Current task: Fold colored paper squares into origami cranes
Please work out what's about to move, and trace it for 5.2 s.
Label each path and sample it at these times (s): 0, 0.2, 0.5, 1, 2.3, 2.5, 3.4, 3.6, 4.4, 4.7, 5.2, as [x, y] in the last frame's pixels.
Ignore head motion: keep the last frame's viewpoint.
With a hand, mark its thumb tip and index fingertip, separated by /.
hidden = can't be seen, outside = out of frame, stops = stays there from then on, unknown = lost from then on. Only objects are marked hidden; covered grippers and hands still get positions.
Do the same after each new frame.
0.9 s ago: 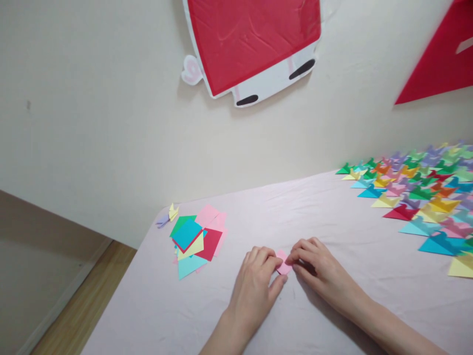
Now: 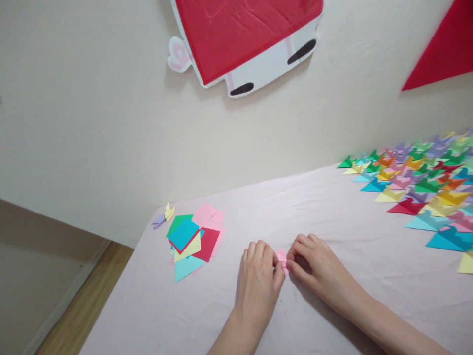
folded pink origami paper: [282, 261] [283, 261] [284, 262] [284, 261] [283, 262] [284, 262] [282, 264] [281, 263] [289, 266] [303, 280] [304, 281]
left hand: [273, 262]/[278, 267] [274, 262]/[278, 266] [273, 263]/[278, 265] [272, 263]/[278, 263] [273, 263]/[280, 258] [270, 265]/[280, 259] [266, 273]/[279, 260] [269, 266]/[277, 256] [275, 272]/[288, 264] [295, 300]/[306, 286] [300, 309]/[308, 295]
right hand: [293, 259]/[292, 267] [293, 259]/[293, 267] [294, 259]/[289, 266] [294, 258]/[288, 266] [292, 260]/[287, 264] [298, 260]/[287, 264] [298, 259]/[287, 263] [298, 260]/[287, 264] [301, 265]/[299, 274] [308, 277]/[307, 285] [314, 284]/[314, 289]

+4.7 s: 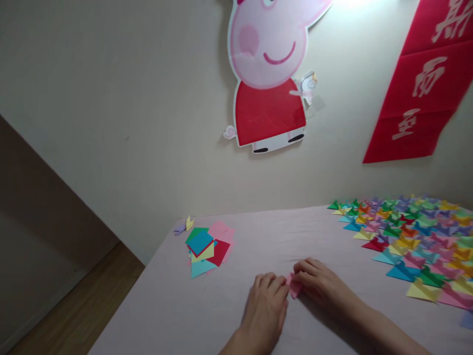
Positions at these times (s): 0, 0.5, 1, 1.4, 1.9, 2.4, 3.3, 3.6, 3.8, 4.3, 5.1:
left hand: [285, 300]/[294, 290] [289, 308]/[296, 297] [288, 310]/[295, 298] [292, 313]/[298, 295] [292, 311]/[297, 299] [293, 310]/[296, 299] [296, 306]/[298, 286] [287, 288]/[293, 285] [289, 285]/[291, 286] [289, 284]/[290, 286] [283, 280]/[285, 281]
right hand: [296, 282]/[295, 290] [300, 288]/[300, 294] [294, 279]/[298, 287] [294, 279]/[298, 286] [293, 278]/[298, 287] [299, 287]/[292, 277] [296, 276]/[294, 281] [298, 278]/[295, 284] [297, 282]/[294, 285] [299, 283]/[293, 284] [293, 278]/[298, 288]

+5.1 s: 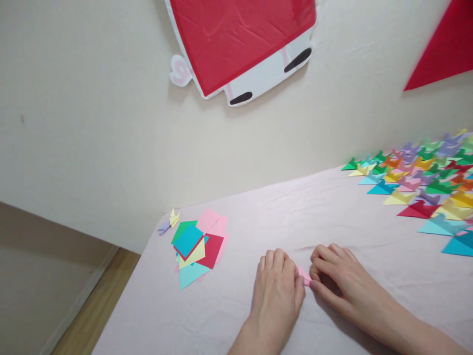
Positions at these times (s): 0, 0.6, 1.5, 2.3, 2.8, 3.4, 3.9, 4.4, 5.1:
folded pink origami paper: [304, 277] [304, 278] [301, 280] [302, 279] [306, 284] [296, 279] [291, 269] [285, 267] [285, 256]
left hand: [294, 277]/[297, 279] [291, 276]/[296, 275] [292, 279]/[301, 278] [293, 281]/[300, 278] [295, 280]/[300, 275] [291, 281]/[303, 278] [289, 268]/[293, 270] [283, 264]/[284, 269] [287, 258]/[283, 264]
right hand: [309, 276]/[316, 288] [313, 276]/[311, 284] [316, 279]/[307, 284] [333, 294]/[305, 291] [356, 306]/[319, 299] [312, 281]/[309, 287] [297, 268]/[301, 277] [293, 268]/[294, 276] [293, 263]/[300, 276]

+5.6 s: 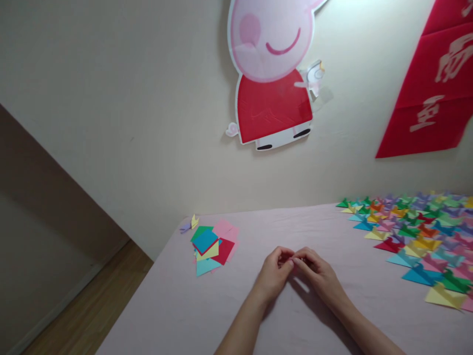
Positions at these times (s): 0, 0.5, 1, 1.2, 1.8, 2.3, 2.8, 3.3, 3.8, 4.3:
folded pink origami paper: [290, 259] [292, 263] [294, 267] [294, 265] [295, 277] stops
left hand: [295, 263]/[295, 259] [290, 262]/[289, 262] [292, 264]/[294, 269] [289, 264]/[292, 267] [283, 273]/[294, 273] [289, 274]/[294, 278] [293, 267]/[295, 270] [292, 268]/[295, 269] [291, 262]/[294, 268] [291, 263]/[294, 267]
right hand: [294, 258]/[293, 266] [298, 255]/[299, 264] [295, 258]/[295, 264] [295, 258]/[298, 268] [304, 275]/[295, 277] [299, 273]/[298, 278] [304, 267]/[302, 273] [301, 267]/[300, 269] [301, 268]/[297, 268] [298, 264]/[298, 270]

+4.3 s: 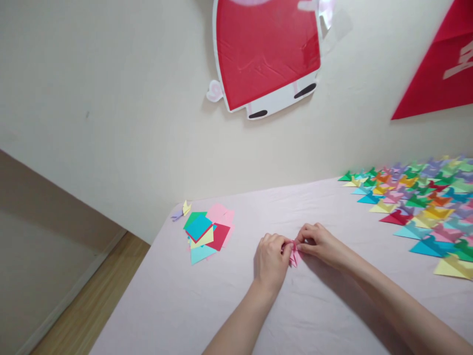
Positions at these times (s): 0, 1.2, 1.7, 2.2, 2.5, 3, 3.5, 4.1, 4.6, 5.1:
folded pink origami paper: [294, 254] [290, 256] [290, 232] [291, 238] [292, 245] [293, 245] [294, 245] [292, 245] [290, 245] [285, 244]
left hand: [290, 244]/[294, 249] [290, 240]/[292, 248] [292, 237]/[285, 226] [294, 241]/[297, 244] [298, 242]/[299, 243] [299, 239]/[301, 245] [296, 235]/[298, 243] [285, 263]/[290, 240] [292, 268]/[294, 247] [293, 264]/[294, 245]
right hand: [297, 244]/[297, 250] [293, 244]/[294, 249] [296, 231]/[300, 238] [293, 238]/[290, 240] [295, 238]/[288, 241] [294, 236]/[288, 235] [298, 229]/[293, 225] [295, 234]/[288, 232] [302, 234]/[298, 223] [298, 234]/[298, 221]

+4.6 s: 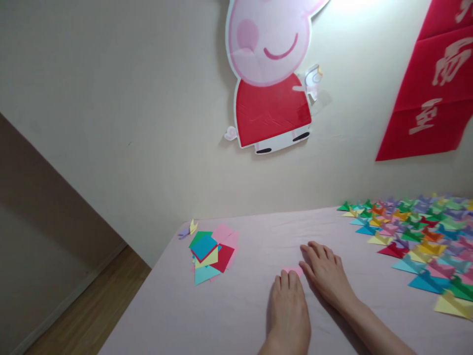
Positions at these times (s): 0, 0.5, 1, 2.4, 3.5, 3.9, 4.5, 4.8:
folded pink origami paper: [293, 272] [288, 271] [291, 273] [297, 282] [305, 287] stops
left hand: [295, 298]/[297, 275] [296, 292]/[296, 271] [287, 301]/[289, 280] [292, 300]/[300, 294] [300, 278]/[302, 284] [295, 273]/[300, 281] [298, 275]/[301, 279] [299, 278]/[301, 278]
right hand: [304, 261]/[300, 249] [301, 260]/[301, 248] [309, 258]/[301, 247] [303, 289]/[303, 296] [308, 278]/[310, 285] [306, 278]/[305, 282] stops

